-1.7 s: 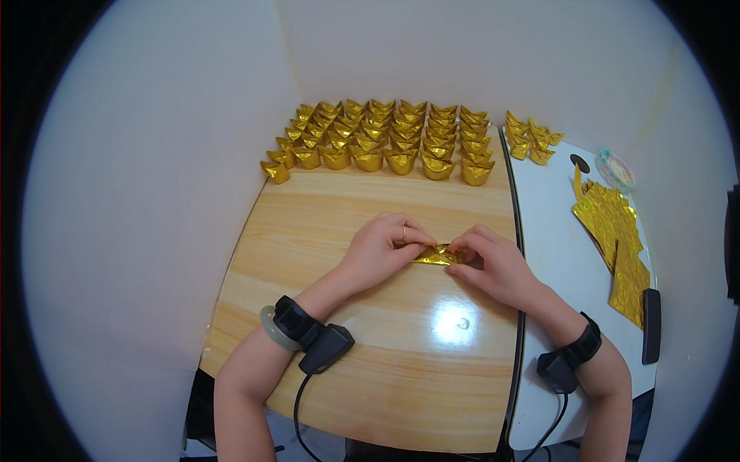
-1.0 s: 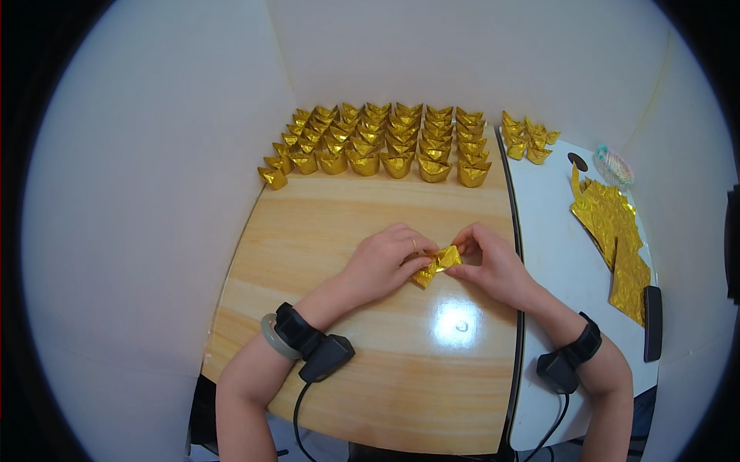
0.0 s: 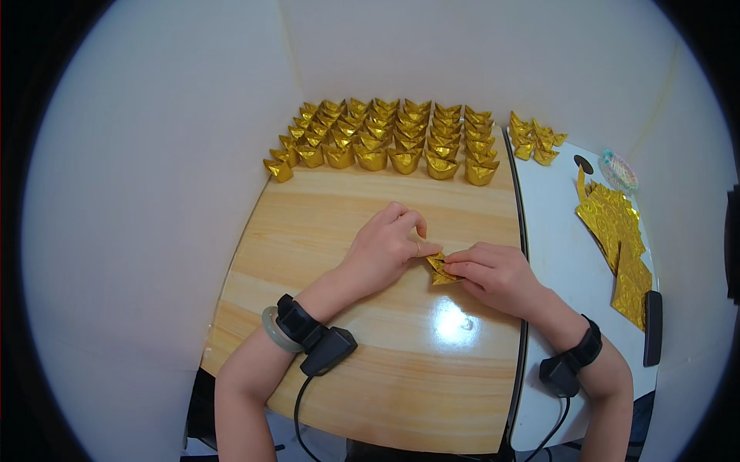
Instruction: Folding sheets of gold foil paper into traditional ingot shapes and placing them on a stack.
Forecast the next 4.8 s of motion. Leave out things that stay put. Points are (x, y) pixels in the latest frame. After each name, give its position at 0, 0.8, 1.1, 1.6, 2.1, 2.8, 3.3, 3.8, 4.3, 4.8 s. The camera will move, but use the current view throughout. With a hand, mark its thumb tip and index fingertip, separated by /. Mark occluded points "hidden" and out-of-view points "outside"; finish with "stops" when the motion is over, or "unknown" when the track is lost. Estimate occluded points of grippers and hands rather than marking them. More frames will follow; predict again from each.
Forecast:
folded gold foil ingot: (441, 268) (436, 262) (436, 262) (435, 260) (434, 258) (438, 249) (441, 252) (434, 252) stops
left hand: (416, 258)/(434, 251) (425, 291)/(431, 250) (425, 292)/(431, 248) (436, 285)/(431, 250) (431, 280)/(429, 227) (433, 243)/(424, 227) (432, 249)/(437, 243) (425, 241)/(428, 238) (426, 240)/(429, 236) (432, 269)/(435, 241)
right hand: (462, 279)/(453, 271) (456, 286)/(450, 274) (450, 267)/(450, 259) (447, 269)/(451, 257) (446, 268)/(460, 238) (446, 253)/(452, 254) (451, 254)/(457, 250) (454, 254)/(443, 231) (453, 259)/(451, 232) (455, 267)/(455, 249)

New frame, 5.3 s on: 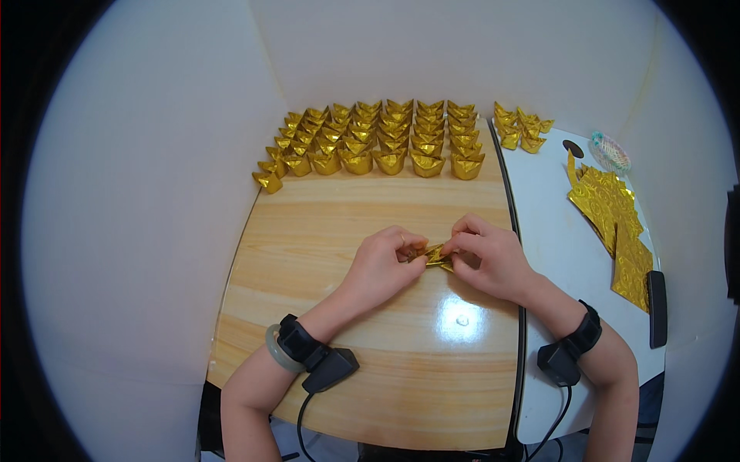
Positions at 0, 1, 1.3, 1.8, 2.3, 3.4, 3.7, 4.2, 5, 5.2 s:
folded gold foil ingot: (436, 256) (432, 245) (430, 248) (436, 252) (442, 249) (439, 257) (438, 246) (434, 244) stops
left hand: (421, 260)/(422, 244) (426, 247)/(427, 246) (436, 265)/(435, 256) (425, 249)/(425, 241) (427, 247)/(426, 236) (418, 241)/(426, 230) (413, 236)/(415, 223) (430, 246)/(428, 222) (425, 229)/(424, 220) (424, 233)/(425, 218)
right hand: (458, 258)/(451, 250) (445, 246)/(446, 245) (444, 245)/(445, 254) (445, 251)/(448, 244) (460, 221)/(440, 230) (454, 236)/(438, 238) (457, 230)/(442, 222) (451, 235)/(433, 226) (469, 228)/(436, 210) (470, 230)/(437, 210)

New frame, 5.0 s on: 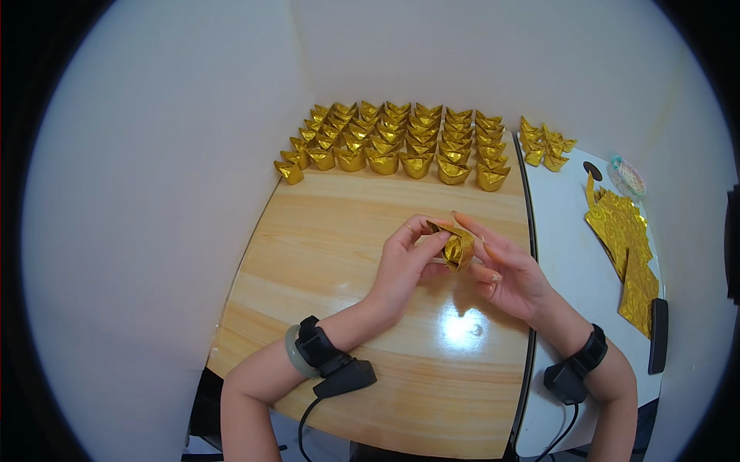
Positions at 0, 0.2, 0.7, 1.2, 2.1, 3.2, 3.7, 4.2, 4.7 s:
folded gold foil ingot: (454, 245) (451, 247) (448, 254) (454, 252) (458, 263) (459, 264) stops
left hand: (447, 236)/(446, 226) (446, 239)/(447, 224) (442, 242)/(448, 227) (454, 249)/(441, 222) (452, 267)/(450, 252) (434, 274)/(448, 265) (432, 272)/(452, 262) (433, 269)/(452, 263) (433, 277)/(446, 271)
right hand: (491, 239)/(459, 217) (492, 241)/(459, 218) (484, 242)/(454, 224) (474, 245)/(456, 226) (477, 275)/(471, 249) (488, 283)/(477, 269) (489, 277)/(479, 260) (488, 281)/(478, 266) (489, 285)/(480, 272)

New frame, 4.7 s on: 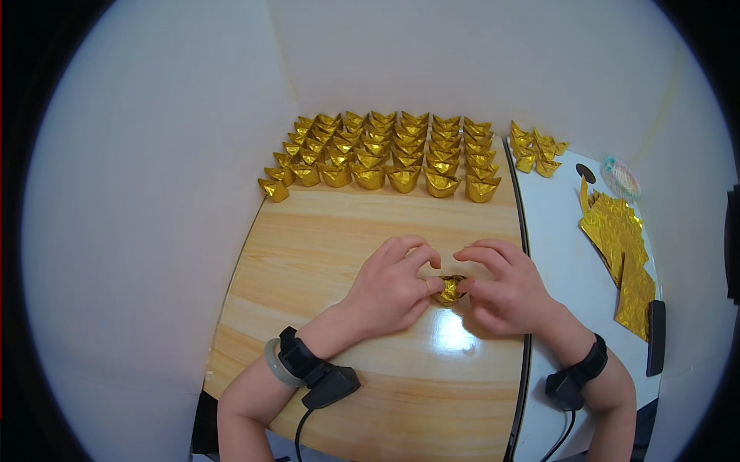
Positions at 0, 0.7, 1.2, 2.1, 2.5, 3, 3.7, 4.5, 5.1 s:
folded gold foil ingot: (450, 290) (449, 291) (448, 265) (292, 191) stops
gold foil sheet with tan back: (634, 296) (634, 296) (634, 296) (634, 296) (634, 296) (634, 296) (634, 296) (627, 307) (578, 282)
left hand: (424, 295)/(437, 289) (424, 293)/(433, 290) (423, 278)/(431, 272) (450, 331)/(450, 326) (452, 331)/(454, 326) (454, 331)/(456, 327) (430, 330)/(426, 332) (412, 327)/(416, 333) (438, 316)/(459, 287)
right hand: (482, 301)/(472, 289) (482, 298)/(475, 286) (476, 274)/(473, 268) (325, 179)/(324, 178) (328, 178)/(328, 176) (325, 178)/(324, 174) (620, 232)/(627, 220) (585, 285)/(590, 261) (603, 231)/(589, 227)

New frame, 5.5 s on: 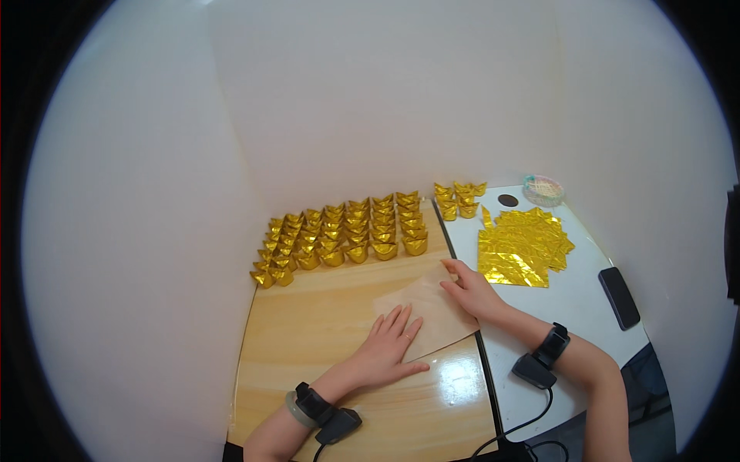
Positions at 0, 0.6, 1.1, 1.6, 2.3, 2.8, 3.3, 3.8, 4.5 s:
gold foil sheet with tan back: (425, 316) (416, 314) (416, 308) (416, 310) (411, 311) (412, 313) (421, 310) (414, 316) (410, 321)
left hand: (425, 368)/(418, 317) (416, 355)/(406, 310) (391, 323)/(392, 306) (391, 326)/(380, 287) (402, 332)/(411, 319) (403, 331)/(413, 323) (406, 325)/(414, 317) (409, 330)/(408, 323) (405, 324)/(402, 319)
right hand: (441, 284)/(445, 262) (441, 351)/(432, 303) (440, 335)/(425, 303) (447, 305)/(442, 267) (453, 314)/(440, 306) (447, 314)/(440, 305) (451, 312)/(447, 303) (448, 324)/(439, 315) (438, 316)/(433, 306)

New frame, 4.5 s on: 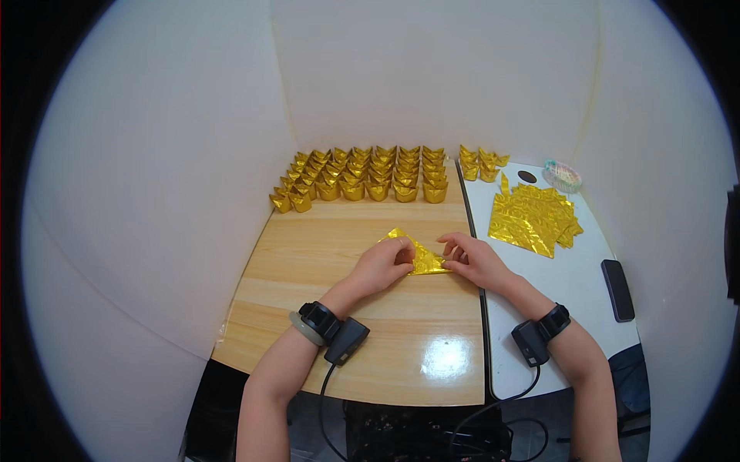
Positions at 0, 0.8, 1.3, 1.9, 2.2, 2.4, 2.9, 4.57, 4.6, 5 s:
gold foil sheet with tan back: (420, 255) (418, 254) (426, 252) (419, 247) (419, 249) (421, 249) (415, 250) (430, 273) (430, 273) (431, 280)
left hand: (412, 267)/(410, 261) (410, 274)/(414, 267) (421, 264)/(424, 259) (416, 267)/(422, 262) (418, 269)/(421, 264) (425, 268)/(426, 264) (416, 271)/(414, 267) (406, 279)/(415, 265) stops
right hand: (446, 263)/(442, 253) (453, 273)/(449, 261) (457, 264)/(448, 241) (453, 272)/(440, 249) (447, 278)/(434, 244) (450, 287)/(433, 254) (442, 282)/(435, 245) (459, 255)/(456, 239) (458, 258)/(454, 241) (447, 295)/(441, 254)

